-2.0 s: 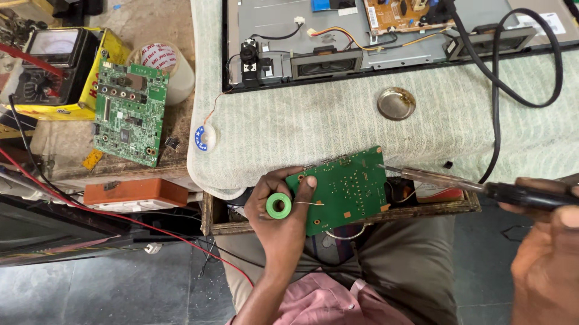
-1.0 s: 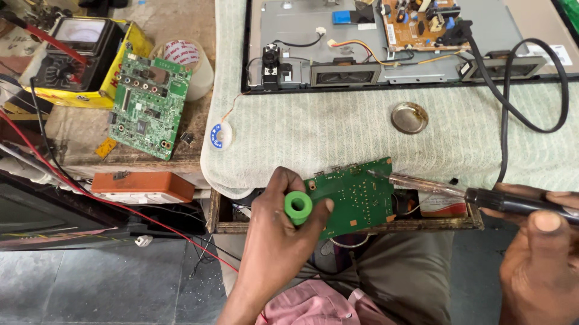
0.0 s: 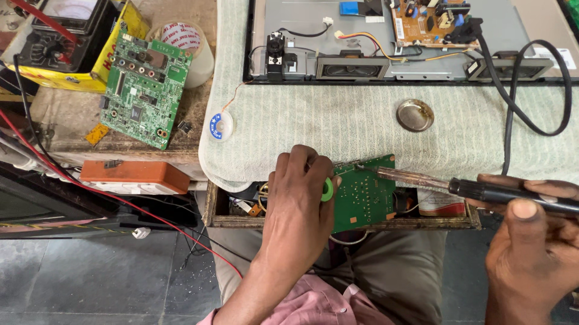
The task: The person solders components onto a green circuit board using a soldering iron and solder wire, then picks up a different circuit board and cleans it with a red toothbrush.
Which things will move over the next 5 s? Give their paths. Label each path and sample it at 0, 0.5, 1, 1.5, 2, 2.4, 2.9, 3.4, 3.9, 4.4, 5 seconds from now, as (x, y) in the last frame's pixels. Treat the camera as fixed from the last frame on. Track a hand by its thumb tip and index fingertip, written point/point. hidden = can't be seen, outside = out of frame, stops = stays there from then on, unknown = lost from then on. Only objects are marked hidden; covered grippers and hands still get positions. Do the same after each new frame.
green circuit board: (356, 195) (356, 194) (355, 192) (353, 193) (354, 193) (355, 192) (350, 206) stops
green solder wire spool: (326, 189) (326, 188) (326, 186) (327, 188) (330, 186) (323, 183) (319, 184) (309, 185) (308, 187) (305, 186) (309, 188)
black-handled soldering iron: (460, 187) (457, 186) (458, 185) (456, 190) (454, 188) (455, 189) (464, 192) (457, 178) (455, 176) (451, 176) (455, 174)
left hand: (327, 195)/(329, 171) (328, 192)/(329, 169) (327, 196)/(328, 166) (330, 193)/(328, 170) (332, 192)/(329, 167) (335, 180)/(323, 172) (351, 191)/(332, 184) (342, 191)/(321, 187) (339, 190)/(314, 191) (340, 188)/(316, 187) (340, 189)/(320, 190)
right hand: (517, 202)/(523, 198) (519, 199)/(520, 198) (523, 208)/(522, 201) (520, 210)/(523, 206) (519, 212)/(529, 202) (520, 212)/(532, 203) (533, 208)/(533, 195) (526, 183)/(524, 169) (525, 182)/(516, 168) (519, 185)/(511, 170) (524, 181)/(517, 175)

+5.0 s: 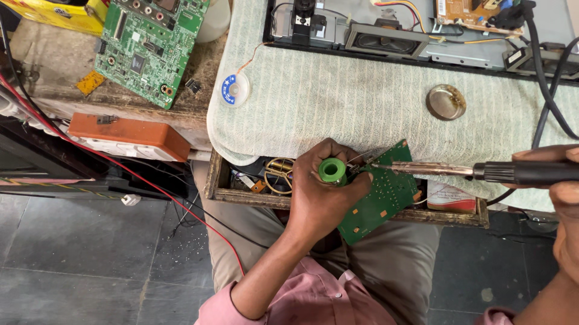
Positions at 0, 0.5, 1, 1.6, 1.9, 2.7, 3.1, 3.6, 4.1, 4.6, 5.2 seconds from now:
green circuit board: (375, 191) (375, 192) (374, 192) (372, 191) (371, 192) (378, 192) (380, 189) (413, 198) (435, 203) (399, 201) (395, 180)
green solder wire spool: (332, 171) (335, 172) (335, 170) (336, 168) (335, 169) (331, 170) (326, 168) (353, 199) (386, 259) (364, 161) (345, 174)
black-handled soldering iron: (483, 172) (482, 169) (478, 151) (471, 135) (467, 133) (475, 192) (505, 205) (535, 215) (564, 225) (553, 227) (527, 217)
left hand: (366, 176)/(344, 174) (363, 182)/(345, 176) (363, 179)/(349, 173) (363, 179)/(345, 176) (363, 179)/(343, 176) (362, 179)/(343, 174) (362, 181)/(341, 172) (387, 205)/(372, 198) (411, 234)/(405, 243) (402, 185)/(378, 169) (380, 157)/(354, 159)
right hand: (559, 186)/(552, 179) (558, 177)/(547, 169) (546, 146)/(541, 130) (526, 126)/(510, 108) (520, 130)/(505, 110) (541, 219)/(547, 207) (547, 226)/(549, 218) unknown

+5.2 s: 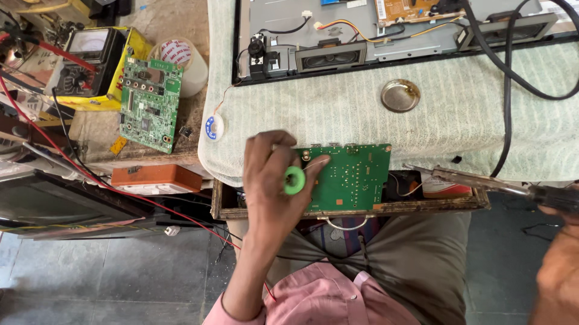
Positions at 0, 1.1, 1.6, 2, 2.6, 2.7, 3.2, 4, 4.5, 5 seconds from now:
green solder wire spool: (292, 181) (330, 235) (362, 245) (357, 237) (320, 162) stops
black-handled soldering iron: (539, 194) (539, 236) (427, 223) (421, 219) (432, 218) (431, 219) (431, 214) (415, 225) stops
left hand: (324, 160)/(295, 166) (353, 239)/(342, 218) (397, 258)/(386, 240) (377, 247)/(373, 231) (337, 160)/(330, 152) (338, 158)/(331, 152) stops
right hand: (550, 224)/(556, 217) (517, 259)/(537, 249) (423, 267)/(458, 249) (424, 257)/(463, 245) (464, 246)/(474, 246) (463, 245)/(472, 246) (468, 241)/(481, 237) (433, 257)/(453, 239) (429, 258)/(447, 239) (432, 262)/(452, 241)

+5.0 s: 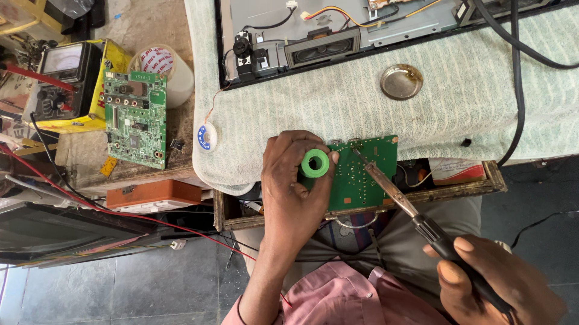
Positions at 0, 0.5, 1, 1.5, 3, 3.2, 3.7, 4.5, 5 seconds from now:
green circuit board: (348, 174) (348, 174) (348, 174) (348, 183) (375, 159) stops
green solder wire spool: (315, 163) (315, 163) (309, 163) (287, 168) (315, 214) (308, 223) (330, 221) (292, 189) (297, 189)
black-handled soldering iron: (423, 225) (420, 223) (441, 231) (422, 171) (442, 92) (458, 116) (391, 172) (474, 204) (480, 200)
left hand: (333, 157)/(323, 153) (332, 158)/(324, 153) (328, 156)/(317, 151) (308, 159)/(302, 157) (331, 201)/(321, 205) (335, 212)/(325, 214) (355, 225)/(348, 217) (307, 185)/(308, 179) (309, 185)/(309, 182)
right hand: (444, 260)/(463, 237) (439, 258)/(457, 236) (453, 258)/(482, 232) (374, 205)/(405, 192) (401, 142)/(417, 124) (405, 168)/(423, 153) (377, 212)/(387, 199) (520, 236)/(515, 216) (528, 233)/(518, 215)

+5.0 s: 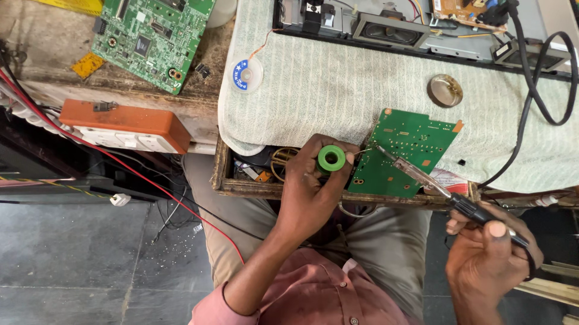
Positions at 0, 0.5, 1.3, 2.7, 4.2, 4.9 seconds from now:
black-handled soldering iron: (458, 202) (455, 206) (455, 217) (453, 220) (454, 211) (450, 219)
left hand: (349, 157)/(347, 154) (349, 156)/(347, 153) (350, 157)/(347, 152) (351, 157)/(348, 154) (339, 160)/(335, 156) (356, 163)/(352, 157)
right hand: (494, 229)/(479, 217) (487, 231)/(478, 220) (479, 236)/(475, 230) (479, 241)/(477, 231) (476, 246)/(485, 232) (476, 242)/(469, 231)

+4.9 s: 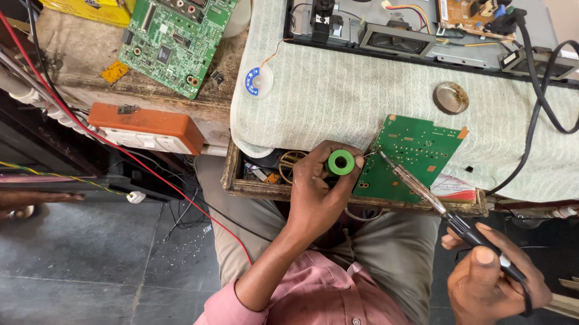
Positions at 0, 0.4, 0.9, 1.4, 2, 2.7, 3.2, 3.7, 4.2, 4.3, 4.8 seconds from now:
right hand: (481, 244)/(476, 235) (481, 245)/(475, 236) (482, 248)/(512, 243) (479, 247)/(512, 242) (479, 249)/(493, 237) (481, 245)/(484, 236) (485, 244)/(486, 232) (485, 246)/(502, 236) (488, 246)/(489, 237) (488, 249)/(501, 238) (485, 242)/(491, 232)

